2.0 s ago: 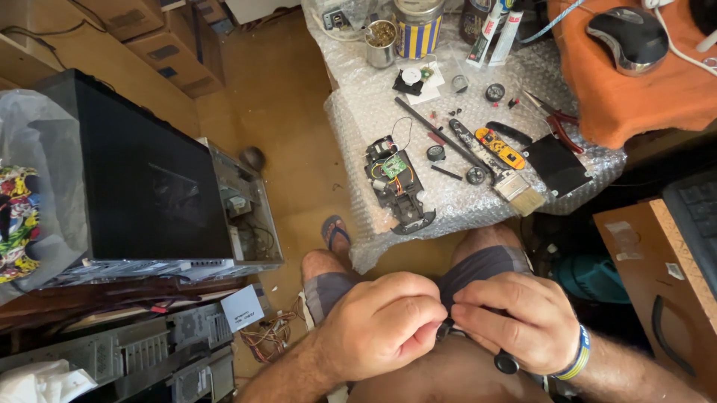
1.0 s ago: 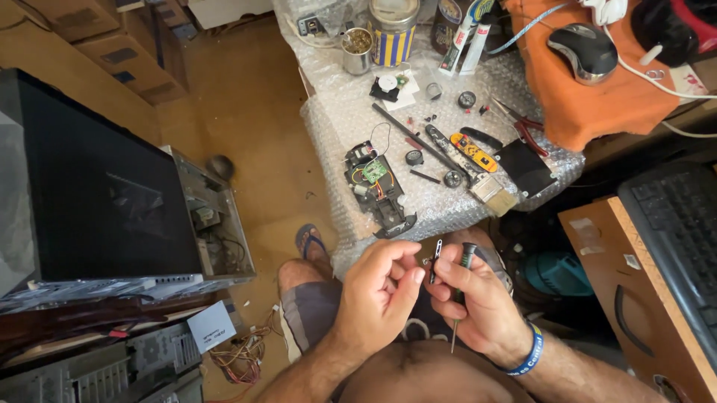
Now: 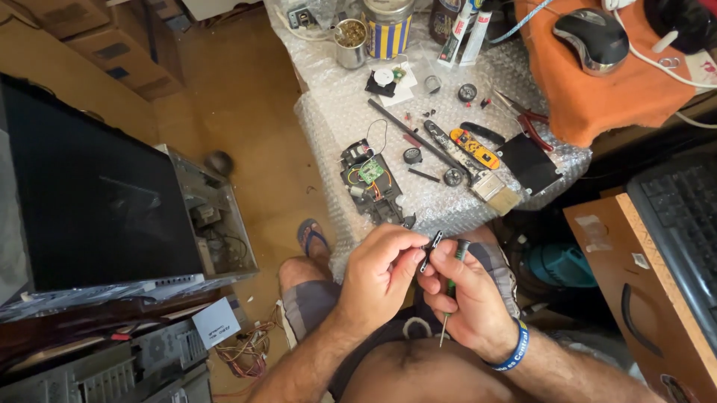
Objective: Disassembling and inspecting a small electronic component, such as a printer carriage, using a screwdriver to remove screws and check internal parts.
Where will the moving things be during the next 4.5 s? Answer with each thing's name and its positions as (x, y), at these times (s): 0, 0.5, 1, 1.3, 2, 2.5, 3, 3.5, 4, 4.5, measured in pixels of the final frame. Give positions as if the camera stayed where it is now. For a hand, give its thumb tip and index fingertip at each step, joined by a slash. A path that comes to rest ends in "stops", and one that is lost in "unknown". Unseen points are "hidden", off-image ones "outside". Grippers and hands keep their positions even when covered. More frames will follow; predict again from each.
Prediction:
green and black precision screwdriver: (454, 278) (458, 272) (457, 269) (441, 241) (428, 239) (450, 260) (458, 273) (459, 273) (460, 270) (499, 281)
small black plastic steering link: (430, 252) (432, 260) (432, 253) (415, 255) (401, 263) (409, 267) (415, 270) (415, 271) (414, 267) (443, 280)
left hand: (415, 248)/(423, 240) (410, 247)/(422, 235) (379, 251)/(388, 243) (364, 260)/(371, 250) (396, 270)/(395, 274) (402, 274)/(402, 278) (406, 272)/(402, 277) (406, 272)/(402, 270) (407, 268)/(403, 271) (401, 276)/(398, 285)
right hand: (437, 251)/(445, 261) (433, 259)/(441, 269) (434, 254)/(445, 256) (422, 258)/(418, 255) (406, 265)/(411, 265) (416, 274)/(423, 274) (425, 291)/(420, 273) (424, 285)/(418, 272) (424, 281)/(427, 273) (461, 284)/(464, 271)

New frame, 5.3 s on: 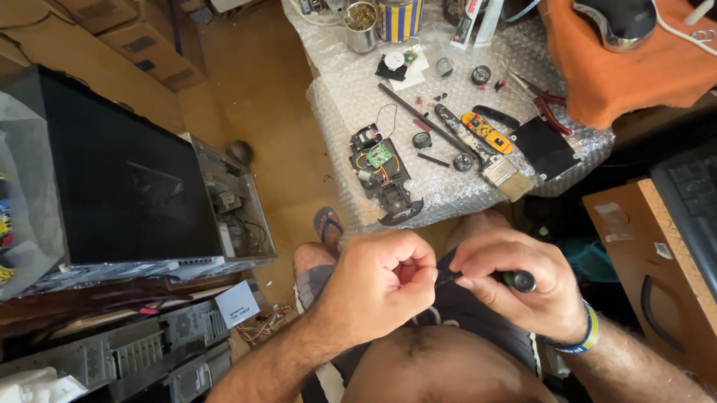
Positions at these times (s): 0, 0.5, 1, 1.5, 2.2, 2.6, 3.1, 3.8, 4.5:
green and black precision screwdriver: (513, 279) (507, 279) (494, 265) (490, 271) (471, 262) (464, 263) (447, 259) (454, 234) (453, 250)
small black plastic steering link: (450, 278) (448, 276) (443, 278) (438, 272) (433, 262) (426, 259) (415, 251) (423, 236) (420, 240)
left hand: (424, 272)/(424, 280) (426, 273)/(427, 281) (427, 275)/(426, 285) (431, 279)/(422, 283) (421, 269)/(417, 269) (415, 267)/(410, 268) (402, 256)/(401, 259) (390, 236)/(391, 221) (405, 245)/(403, 242)
right hand: (463, 281)/(467, 278) (458, 281)/(464, 274) (456, 271)/(463, 261) (446, 275)/(454, 266) (431, 273)/(429, 269) (424, 270)/(433, 278) (417, 262)/(420, 268) (424, 235)/(431, 244) (424, 248)/(424, 248)

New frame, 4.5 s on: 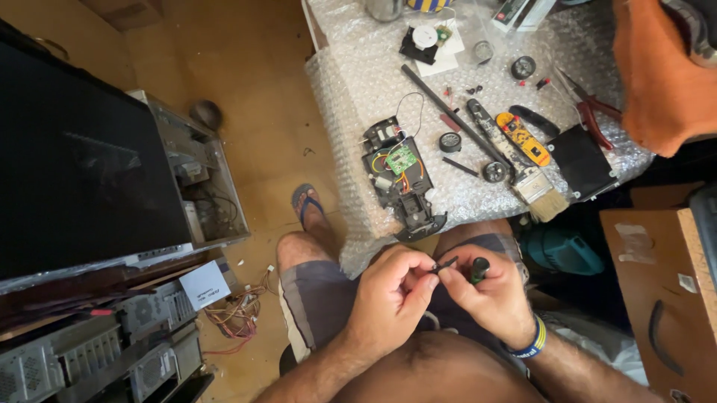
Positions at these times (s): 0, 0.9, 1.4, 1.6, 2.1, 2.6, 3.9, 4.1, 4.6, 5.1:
green and black precision screwdriver: (477, 274) (494, 319) (499, 328) (505, 334) (518, 325) (532, 326) (523, 328) (544, 315) (541, 300) (571, 349)
small black plastic steering link: (444, 265) (457, 306) (463, 312) (467, 318) (482, 309) (495, 309) (489, 313) (505, 298) (503, 284) (522, 326)
left hand: (432, 276)/(430, 272) (451, 308)/(448, 308) (458, 313)/(459, 306) (459, 316)/(461, 310) (476, 315)/(475, 302) (489, 312)/(486, 305) (482, 320)/(483, 307) (496, 312)/(495, 290) (496, 289)/(493, 281) (517, 328)/(514, 317)
right hand: (443, 269)/(442, 268) (460, 311)/(459, 301) (465, 318)/(464, 307) (466, 324)/(467, 312) (479, 316)/(483, 303) (490, 314)/(494, 299) (484, 320)/(488, 308) (501, 305)/(500, 292) (498, 292)/(501, 278) (523, 328)/(516, 304)

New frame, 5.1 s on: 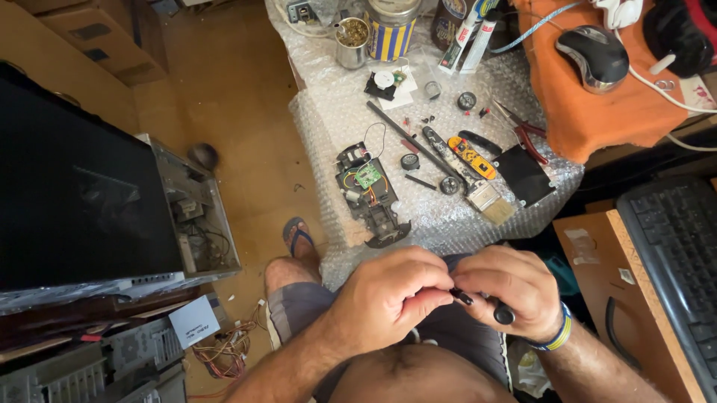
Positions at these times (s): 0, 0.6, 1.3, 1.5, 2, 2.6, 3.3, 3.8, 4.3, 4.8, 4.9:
green and black precision screwdriver: (502, 313) (511, 334) (497, 313) (463, 256) (420, 211) (417, 231) (424, 229) (429, 229) (468, 201) (456, 190) (455, 189)
small black plastic steering link: (460, 296) (466, 310) (458, 292) (448, 272) (429, 233) (412, 200) (417, 199) stops
left hand: (453, 294)/(450, 285) (461, 310)/(455, 299) (450, 297)/(446, 269) (406, 265)/(403, 249) (338, 258)/(337, 247) (359, 247)/(366, 232) (401, 216)/(414, 198) (402, 223)/(414, 198) (359, 246)/(361, 224) (350, 268)/(350, 254) (352, 267)/(354, 256)
right hand: (463, 299)/(458, 282) (468, 316)/(462, 295) (460, 301)/(459, 282) (446, 240)/(448, 234) (426, 208)/(430, 200) (432, 222)/(419, 196) (433, 224)/(424, 199) (439, 228)/(430, 198) (463, 204)/(459, 179) (453, 193)/(451, 180) (461, 193)/(452, 182)

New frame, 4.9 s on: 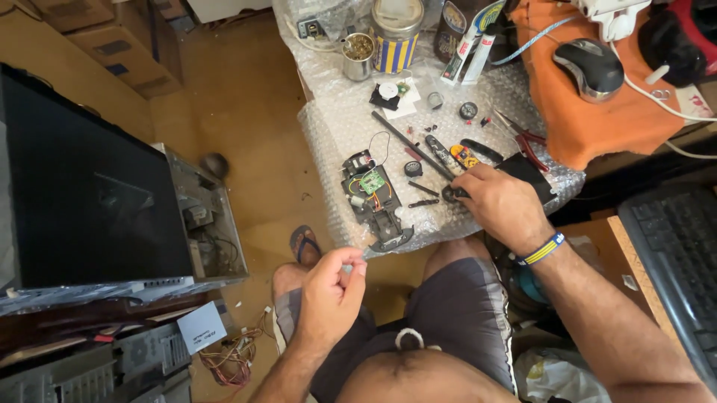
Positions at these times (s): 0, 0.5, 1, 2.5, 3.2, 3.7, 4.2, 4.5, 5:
green and black precision screwdriver: (459, 193) (487, 226) (506, 296) (528, 343) (520, 336) (527, 337) (525, 334) (522, 333) (522, 327)
black toy car wheel: (449, 194) (446, 227) (442, 291) (440, 326) (435, 318) (449, 332) (453, 331) (447, 328) (446, 328)
left hand: (359, 266)/(361, 256) (400, 269)/(402, 245) (445, 314)/(441, 278) (442, 352)/(429, 302) (434, 337)/(429, 296) (451, 352)/(450, 337) (457, 352)/(442, 327) (453, 347)/(434, 320) (445, 337)/(436, 324)
right hand: (466, 196)/(457, 186) (454, 229)/(461, 225) (467, 303)/(459, 291) (473, 343)/(467, 327) (466, 342)/(463, 324) (471, 333)/(469, 319) (481, 336)/(468, 319) (484, 337)/(470, 315) (476, 332)/(471, 315)

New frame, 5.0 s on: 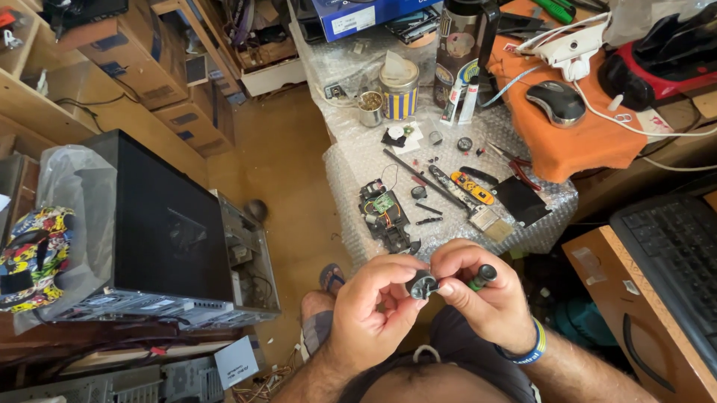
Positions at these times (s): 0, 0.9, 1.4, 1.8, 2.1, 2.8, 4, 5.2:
green and black precision screwdriver: (479, 281) (466, 287) (445, 295) (442, 294) (444, 286) (462, 259) (454, 249) (474, 245)
black toy car wheel: (422, 285) (416, 286) (406, 296) (410, 297) (413, 290) (439, 260) (431, 253) (438, 253)
left hand: (423, 294)/(411, 277) (415, 295)/(405, 277) (409, 310)/(400, 293) (408, 304)/(399, 291) (412, 295)/(400, 285) (380, 275)/(378, 276) (375, 232)/(382, 232) (373, 254)/(378, 236)
right hand: (444, 285)/(441, 276) (432, 287)/(432, 281) (419, 299)/(416, 288) (420, 303)/(418, 298) (421, 297)/(420, 288) (442, 261)/(439, 258) (437, 253)/(432, 249) (449, 255)/(441, 238)

